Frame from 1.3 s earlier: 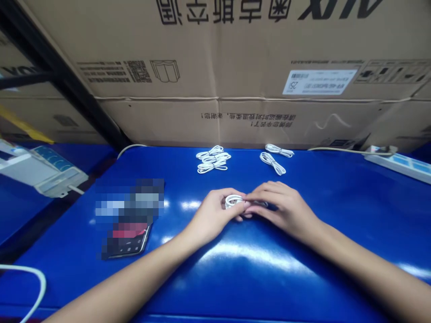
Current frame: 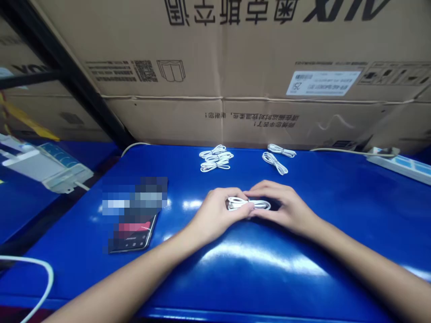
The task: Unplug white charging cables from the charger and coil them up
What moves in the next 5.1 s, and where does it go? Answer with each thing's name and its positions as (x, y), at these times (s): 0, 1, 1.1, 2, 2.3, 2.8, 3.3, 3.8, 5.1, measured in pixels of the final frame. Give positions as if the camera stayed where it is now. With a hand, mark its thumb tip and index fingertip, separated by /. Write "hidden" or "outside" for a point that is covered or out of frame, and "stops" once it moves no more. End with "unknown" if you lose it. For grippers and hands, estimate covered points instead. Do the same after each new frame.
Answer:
white charging cable: (248, 205) (242, 204) (243, 203) (217, 146) (218, 154) stops
white charging cable: (275, 162) (275, 162) (275, 162) (275, 162) (272, 160) (243, 188) (248, 194) (246, 202) (227, 256)
thin black twist tie: hidden hidden hidden hidden hidden (233, 198) (245, 199) (269, 180) (272, 189)
left hand: (255, 205)/(251, 211) (262, 207)/(260, 207) (261, 204)/(260, 204) (214, 176)/(231, 182) (240, 188)/(242, 194) (244, 192)/(244, 191) (258, 199)/(258, 191) (261, 220)/(255, 190) (234, 288)/(216, 226)
right hand: (251, 216)/(242, 198) (258, 210)/(257, 214) (259, 207)/(256, 212) (218, 147)/(222, 143) (254, 169)/(260, 158) (245, 207)/(241, 195) (253, 200)/(250, 199) (275, 177)/(275, 179) (235, 275)/(235, 273)

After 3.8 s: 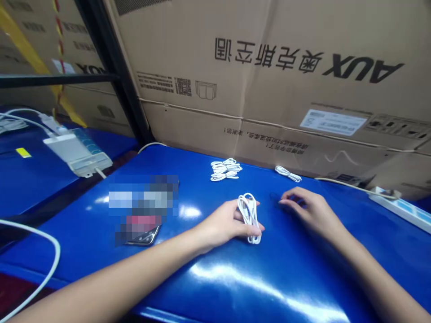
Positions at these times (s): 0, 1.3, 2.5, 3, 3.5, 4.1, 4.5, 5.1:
white charging cable: (249, 218) (226, 270) (231, 260) (226, 259) (229, 257) (238, 246) (241, 252) (239, 248)
left hand: (268, 236)/(262, 207) (235, 301)/(222, 235) (227, 285)/(228, 256) (224, 293)/(221, 240) (211, 267)/(217, 235) (221, 265)/(228, 264) (217, 262)/(219, 269) (230, 266)/(226, 283)
right hand: (282, 198)/(281, 200) (240, 285)/(237, 285) (241, 294)/(243, 269) outside/(234, 271) (229, 313)/(223, 279) (251, 275)/(239, 257) (253, 278)/(247, 259) (240, 271)/(242, 288)

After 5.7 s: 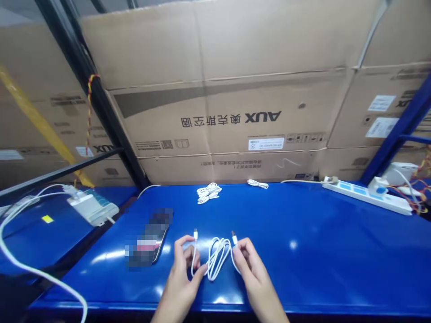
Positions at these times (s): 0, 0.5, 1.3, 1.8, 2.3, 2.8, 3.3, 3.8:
white charging cable: (218, 257) (207, 259) (209, 255) (206, 252) (203, 261) (213, 253) (213, 256) (204, 255)
left hand: (204, 259)/(196, 240) (197, 249)/(198, 247) (199, 248)/(204, 263) (197, 251)/(205, 253) (172, 247)/(171, 248) (199, 256)/(202, 262) (208, 269)/(210, 262) (185, 248)/(189, 236)
right hand: (237, 245)/(235, 257) (218, 260)/(223, 263) (221, 259)/(222, 271) unknown

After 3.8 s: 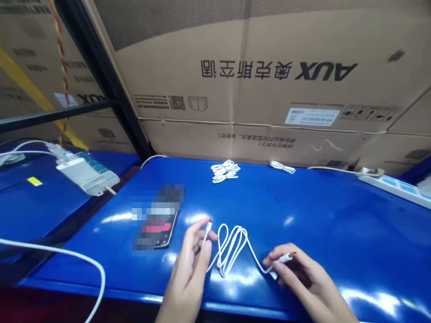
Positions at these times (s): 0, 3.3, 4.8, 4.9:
white charging cable: (232, 249) (257, 246) (249, 250) (248, 250)
left hand: (209, 239)/(208, 222) (248, 268)/(254, 272) (232, 268)/(253, 249) (233, 270)/(254, 249)
right hand: (274, 262)/(267, 267) (321, 226)/(327, 231) (336, 240)/(302, 235) (322, 245)/(290, 251)

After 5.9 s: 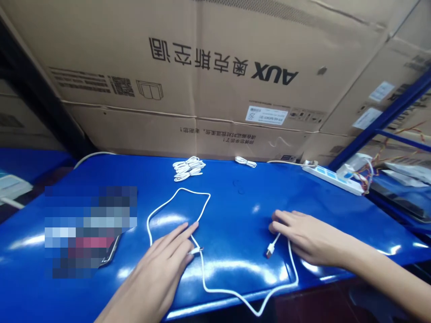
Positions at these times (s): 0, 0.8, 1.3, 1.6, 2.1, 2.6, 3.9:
white charging cable: (203, 260) (202, 263) (203, 264) (197, 264) (197, 243) (210, 226) (245, 211)
left hand: (193, 264)/(203, 239) (190, 261)/(202, 240) (188, 257)/(200, 236) (187, 261)/(200, 243) (177, 262)/(198, 246) unknown
right hand: (297, 236)/(271, 228) (256, 241)/(233, 241) (263, 310)/(248, 280) (254, 315)/(242, 313) (253, 217)/(238, 237) (217, 243)/(214, 232) (281, 190)/(277, 204)

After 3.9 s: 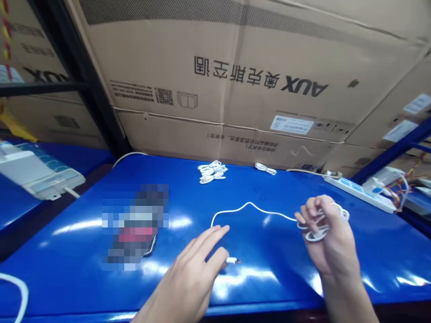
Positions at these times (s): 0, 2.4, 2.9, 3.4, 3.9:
white charging cable: (279, 215) (242, 258) (262, 261) (250, 264) (247, 252)
left hand: (213, 263)/(225, 265) (209, 223)/(213, 229) (252, 238)/(260, 249) (266, 250)/(259, 237) (268, 259)/(258, 250)
right hand: (318, 198)/(313, 211) (242, 275)/(246, 268) (248, 319)/outside (262, 302)/(257, 265) (245, 267)/(228, 220)

